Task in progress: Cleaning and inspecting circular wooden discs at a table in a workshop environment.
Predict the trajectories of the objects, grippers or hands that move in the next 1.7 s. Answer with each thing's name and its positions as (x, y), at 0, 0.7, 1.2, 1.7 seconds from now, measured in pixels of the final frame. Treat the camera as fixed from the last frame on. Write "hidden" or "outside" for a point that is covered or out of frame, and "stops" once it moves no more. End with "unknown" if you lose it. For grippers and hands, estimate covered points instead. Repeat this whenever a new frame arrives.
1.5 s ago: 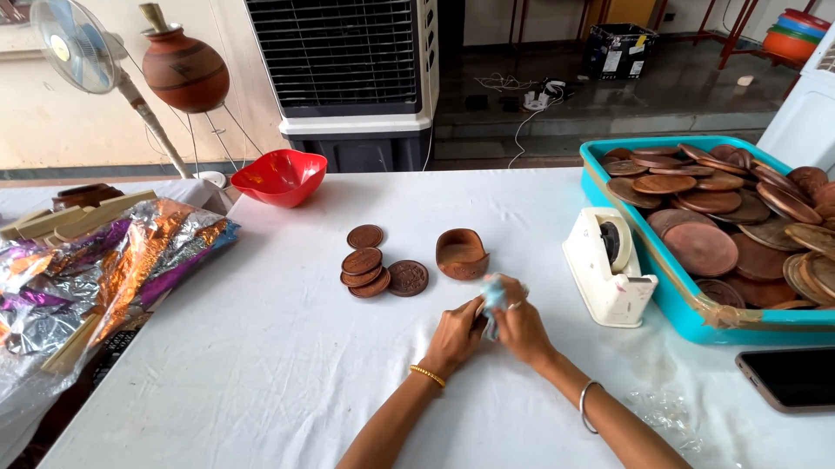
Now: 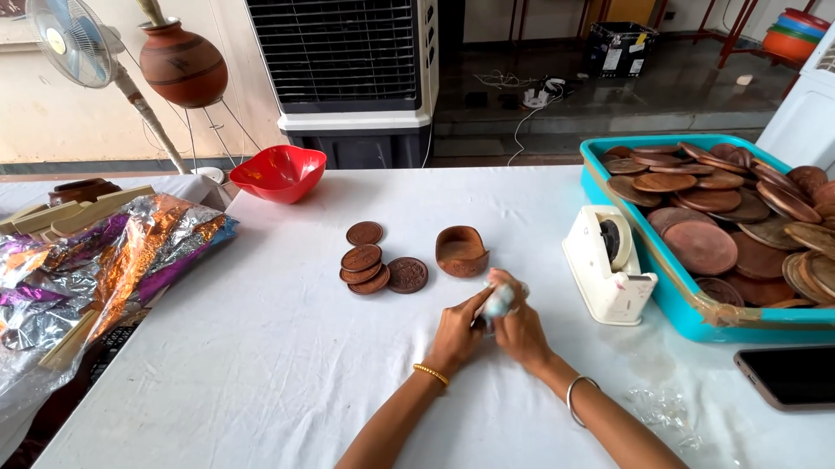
light blue patterned cloth: (498, 301) (492, 306) (496, 302) (508, 285)

